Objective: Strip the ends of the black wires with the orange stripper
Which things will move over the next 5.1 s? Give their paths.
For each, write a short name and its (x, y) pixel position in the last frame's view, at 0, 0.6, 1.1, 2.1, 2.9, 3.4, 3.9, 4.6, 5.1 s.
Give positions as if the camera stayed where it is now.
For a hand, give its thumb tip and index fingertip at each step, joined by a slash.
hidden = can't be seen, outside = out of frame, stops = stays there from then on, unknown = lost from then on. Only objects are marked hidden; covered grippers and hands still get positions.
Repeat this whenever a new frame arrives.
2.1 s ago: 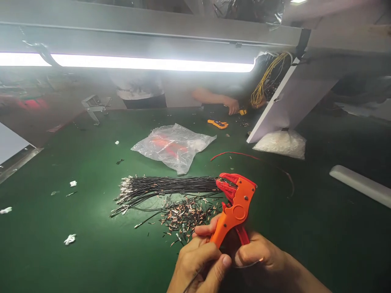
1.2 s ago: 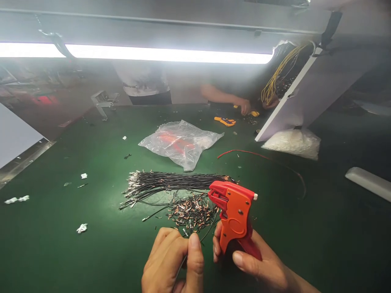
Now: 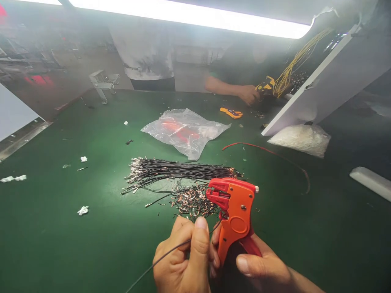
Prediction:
orange and red wire stripper: (235, 213) (234, 210) (235, 210) (256, 193) (256, 208) (250, 205) (245, 214) (245, 222) (242, 222)
thin black wire: (178, 246) (197, 259) (208, 250) (223, 246) (181, 227) (169, 211) (154, 205) (156, 209) (158, 212)
left hand: (198, 218)/(214, 267) (206, 229)/(218, 267) (208, 225)/(213, 266) (219, 230)/(226, 256) (222, 210)/(217, 239) (197, 204)/(196, 211) (168, 198)/(172, 198) (183, 199)/(180, 198) (187, 206)/(184, 204)
right hand: (242, 265)/(218, 245) (241, 251)/(222, 246) (242, 238)/(228, 247) (250, 225)/(235, 212) (265, 257)/(226, 233) (254, 243)/(224, 224) (262, 264)/(226, 250) (268, 287)/(226, 263) (262, 281)/(225, 262)

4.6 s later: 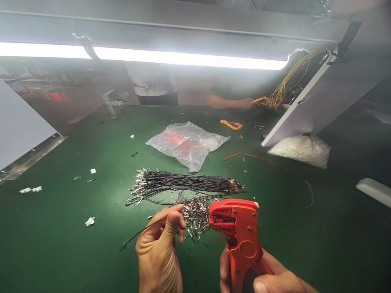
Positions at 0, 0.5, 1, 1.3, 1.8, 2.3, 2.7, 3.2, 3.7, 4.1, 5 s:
orange and red wire stripper: (241, 234) (240, 235) (236, 239) (236, 238) (235, 239) (250, 218) (252, 220) (243, 237) stops
thin black wire: (159, 220) (160, 223) (158, 235) (156, 237) (154, 238) (185, 255) (186, 250) (159, 238) (158, 236) (161, 240) (163, 242)
left hand: (182, 210)/(181, 210) (186, 217)/(184, 216) (184, 219)/(191, 222) (178, 223)/(187, 226) (176, 223)/(186, 231) (212, 236)/(219, 231) (209, 232)/(218, 238) (178, 223)/(187, 226) (173, 225)/(183, 225) (183, 225)/(192, 227) (191, 224)/(199, 239)
right hand: outside/(224, 275) outside/(223, 275) outside/(225, 287) outside/(228, 286) outside/(222, 278) (263, 263)/(223, 226) (261, 265)/(223, 230) outside/(218, 269) outside/(216, 268) outside/(217, 270) (256, 292)/(240, 290)

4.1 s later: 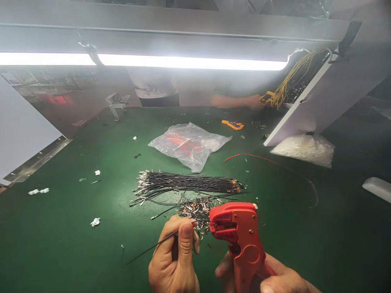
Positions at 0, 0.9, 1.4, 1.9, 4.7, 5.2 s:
thin black wire: (165, 239) (167, 241) (167, 240) (164, 237) (147, 212) (147, 211)
left hand: (186, 225)/(195, 227) (194, 224)/(202, 239) (193, 218)/(204, 245) (192, 216)/(201, 246) (197, 210)/(193, 246) (197, 209)/(191, 242)
right hand: outside/(220, 270) (259, 292)/(244, 290) outside (257, 291)/outside unknown

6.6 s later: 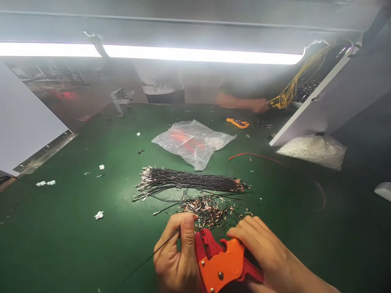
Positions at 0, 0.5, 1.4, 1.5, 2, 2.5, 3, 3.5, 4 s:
thin black wire: (158, 250) (167, 253) hidden hidden hidden (181, 261) (189, 271) (193, 267) (178, 226)
left hand: (187, 216)/(196, 223) (206, 223)/(212, 240) (229, 243)/(233, 247) (231, 245)/(234, 250) (217, 238)/(229, 248) (207, 223)/(209, 248) (216, 232)/(220, 257) (221, 235)/(224, 242) (192, 230)/(189, 245)
right hand: (241, 269)/(228, 244) (227, 292)/(224, 240) (239, 224)/(236, 234) (239, 219)/(236, 227) (234, 222)/(226, 222) (228, 236)/(220, 231) (228, 237)/(220, 244) (233, 239)/(226, 247) (226, 259)/(216, 236)

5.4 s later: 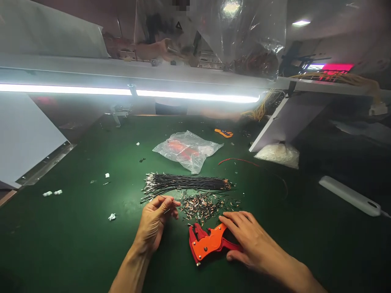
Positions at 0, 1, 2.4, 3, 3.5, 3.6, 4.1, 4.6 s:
orange and red wire stripper: (211, 243) (215, 211) (215, 215) (216, 214) (218, 213) (218, 213) (218, 218) (219, 217)
left hand: (174, 199)/(172, 202) (180, 214)/(184, 208) (211, 244)/(212, 241) (207, 241)/(213, 241) (208, 236)/(212, 229) (205, 232)/(209, 225) (211, 237)/(215, 230) (213, 238)/(217, 231)
right hand: (229, 251)/(218, 222) (226, 244)/(206, 232) (219, 243)/(204, 242) (224, 244)/(213, 229) (228, 246)/(210, 243) (229, 245)/(210, 240) (229, 254)/(210, 241) (229, 242)/(219, 257)

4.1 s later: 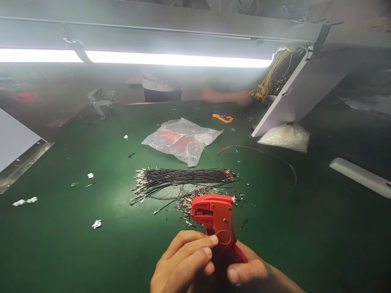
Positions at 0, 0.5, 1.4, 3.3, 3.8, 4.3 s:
left hand: (211, 267)/(216, 254) (213, 265)/(219, 251) (215, 257)/(219, 250) (164, 210)/(171, 213) (171, 212)/(176, 221) (176, 213)/(179, 221)
right hand: (236, 279)/(210, 256) (235, 259)/(222, 273) (231, 242)/(222, 264) unknown

